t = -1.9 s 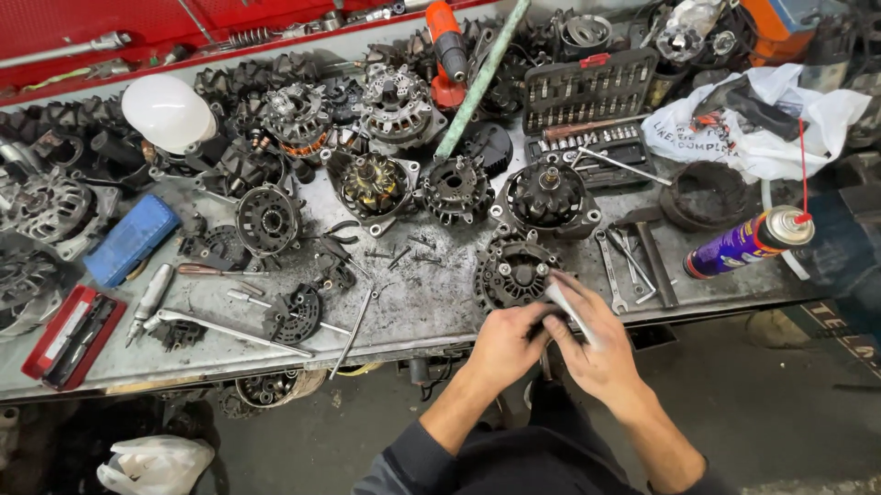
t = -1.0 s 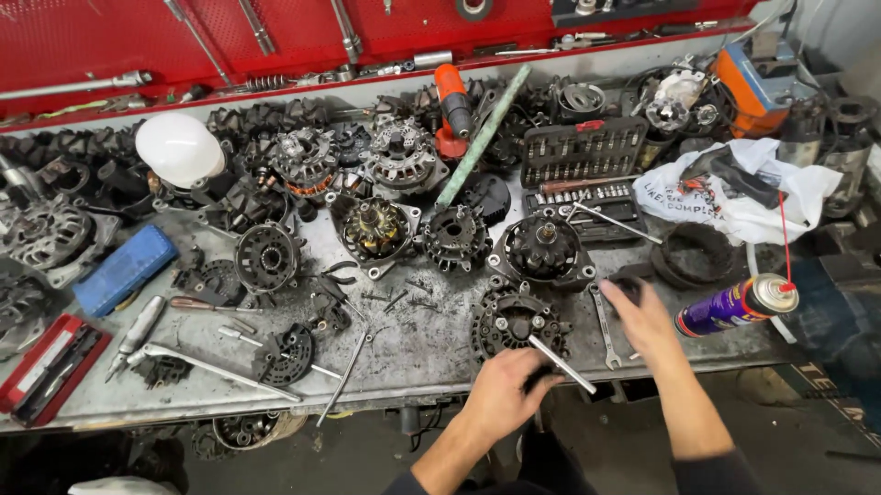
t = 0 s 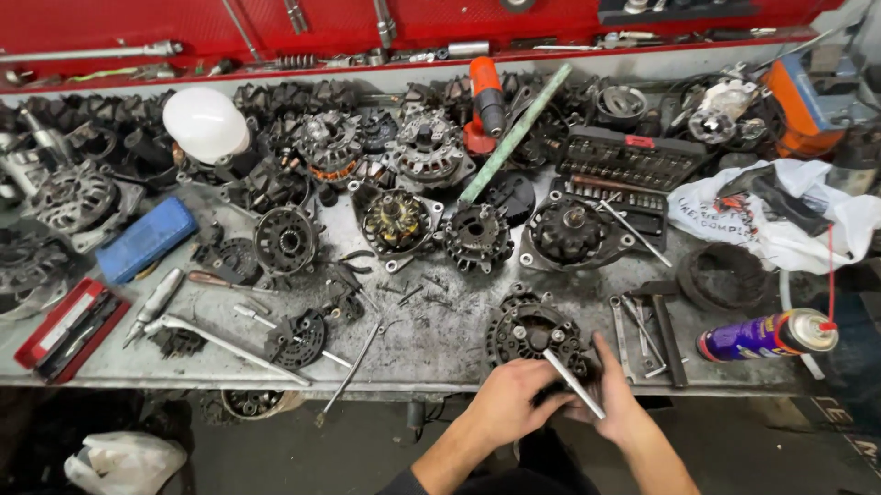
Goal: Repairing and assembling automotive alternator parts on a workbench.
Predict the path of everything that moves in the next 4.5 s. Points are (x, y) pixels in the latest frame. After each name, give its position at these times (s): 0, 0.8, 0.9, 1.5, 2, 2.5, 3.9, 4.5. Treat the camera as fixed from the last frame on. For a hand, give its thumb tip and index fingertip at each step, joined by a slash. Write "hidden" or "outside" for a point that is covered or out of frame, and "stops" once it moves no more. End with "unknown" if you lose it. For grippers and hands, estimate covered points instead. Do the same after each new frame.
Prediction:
silver T-handle socket wrench: (573, 385) (567, 345) (565, 345) (563, 362) (567, 357) (559, 362) (555, 350) (560, 349)
dark vented alternator rear housing with terminals: (537, 346) (522, 333) (521, 335) (529, 344) (534, 350) (532, 347) (525, 337) (528, 335)
left hand: (566, 400)/(569, 377) (560, 376)/(554, 354) (562, 377)/(552, 353) (556, 381)/(550, 371) (554, 381)/(563, 363) (560, 380)/(552, 361) (548, 373)/(550, 354) (553, 373)/(543, 354)
right hand: (599, 337)/(565, 354) (573, 323)/(541, 344) (572, 330)/(575, 333) (563, 381)/(558, 355) (565, 374)/(566, 350) (561, 376)/(559, 350) (550, 366)/(555, 351) (554, 373)/(569, 356)

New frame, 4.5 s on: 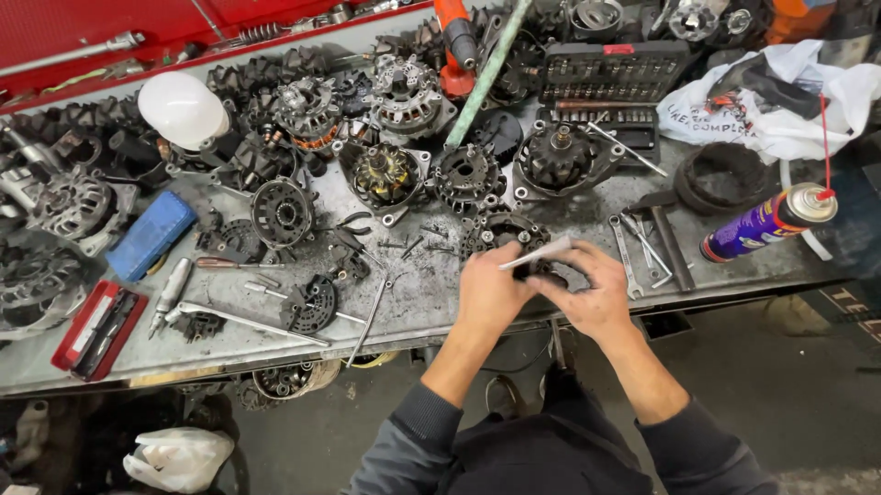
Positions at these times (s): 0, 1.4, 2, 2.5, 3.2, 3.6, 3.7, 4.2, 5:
silver T-handle socket wrench: (537, 254) (564, 263) (660, 287) (659, 311) (695, 200) (729, 97) (746, 77) (811, 51) (634, 251)
left hand: (535, 282)/(524, 266) (534, 306)/(528, 257) (522, 294)/(520, 283) (396, 262)/(384, 254) (545, 318)/(536, 300) (679, 394)/(656, 383) (727, 395)/(683, 396) outside (499, 298)/(465, 235)
right hand: (530, 275)/(543, 255) (532, 266)/(530, 253) (669, 269)/(657, 267) (665, 287)/(656, 285) (741, 152)/(736, 127) (802, 44)/(786, 23) (832, 16)/outside outside (658, 238)/(630, 232)

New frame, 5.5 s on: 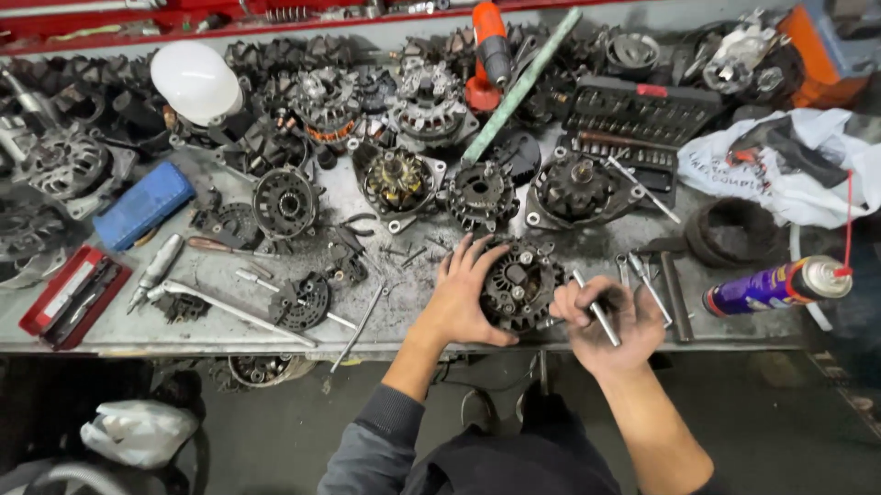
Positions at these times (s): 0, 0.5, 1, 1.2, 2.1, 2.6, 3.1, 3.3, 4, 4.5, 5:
silver T-handle socket wrench: (592, 309) (560, 284) (562, 269) hidden hidden (506, 312) (518, 306) (520, 305) (509, 311) (529, 307) (528, 311)
dark vented alternator rear housing with terminals: (520, 286) (517, 278) (515, 266) (513, 271) (519, 274) (518, 285) (512, 281) (513, 281) (510, 280) (512, 283) (521, 288)
left hand: (513, 343)/(508, 243) (531, 332)/(495, 251) (553, 318)/(485, 250) (548, 318)/(495, 250) (518, 331)/(506, 239) (511, 337)/(518, 310) (547, 328)/(518, 310) (540, 324)/(529, 314) (522, 328)/(529, 296) (532, 328)/(538, 308) (533, 329)/(527, 318)
right hand: (651, 283)/(581, 302) (536, 306)/(537, 240) (548, 267)/(570, 261) (571, 266)/(582, 265) (501, 310)/(530, 305) (497, 331)/(478, 316) (523, 315)/(522, 279) (538, 308)/(523, 292) (534, 309)/(526, 295) (544, 309)/(542, 281) (531, 321)/(531, 300)

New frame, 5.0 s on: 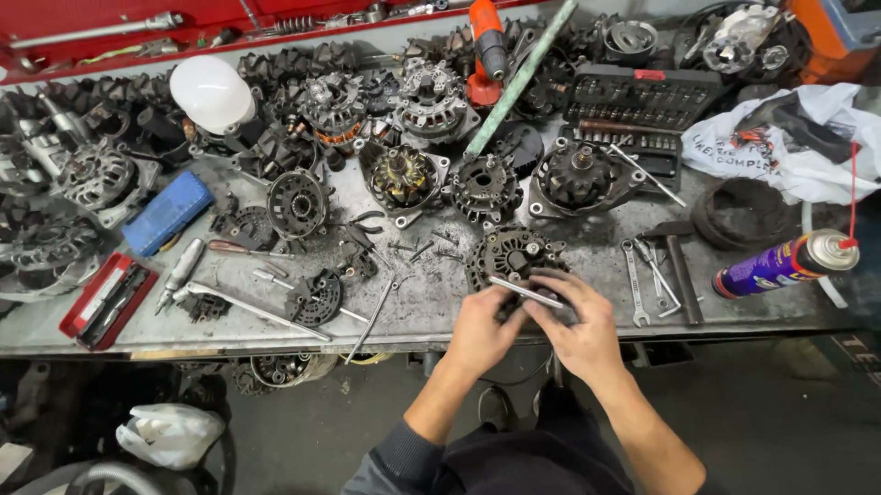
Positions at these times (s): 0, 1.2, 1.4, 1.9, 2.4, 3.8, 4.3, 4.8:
silver T-handle socket wrench: (526, 293) (519, 285) (510, 290) (523, 289) (512, 290) (509, 281) (505, 268) (511, 279)
left hand: (532, 311)/(526, 301) (520, 309)/(522, 298) (524, 312)/(519, 290) (517, 312)/(520, 288) (510, 319)/(505, 308) (514, 310)/(505, 290) (508, 319)/(491, 293) (509, 311)/(498, 278)
right hand: (529, 303)/(528, 282) (518, 296)/(524, 281) (518, 298)/(525, 284) (514, 301)/(520, 290) (510, 306)/(513, 288) (510, 299)/(502, 279) (510, 291)/(505, 265) (505, 299)/(499, 272)

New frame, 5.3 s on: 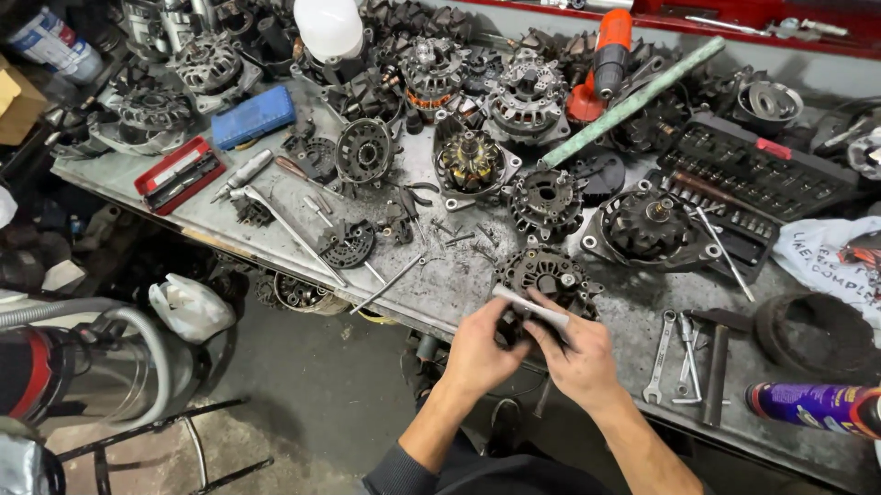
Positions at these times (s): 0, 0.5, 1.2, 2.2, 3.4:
silver T-handle socket wrench: (530, 307) (542, 299) (541, 315) (530, 309) (571, 287)
left hand: (525, 343)/(527, 303) (522, 338)/(528, 288) (517, 338)/(522, 297) (518, 337)/(509, 293) (510, 340)/(510, 314)
right hand: (526, 325)/(526, 308) (528, 323)/(533, 305) (521, 327)/(527, 304) (512, 323)/(521, 299) (552, 314)/(562, 299)

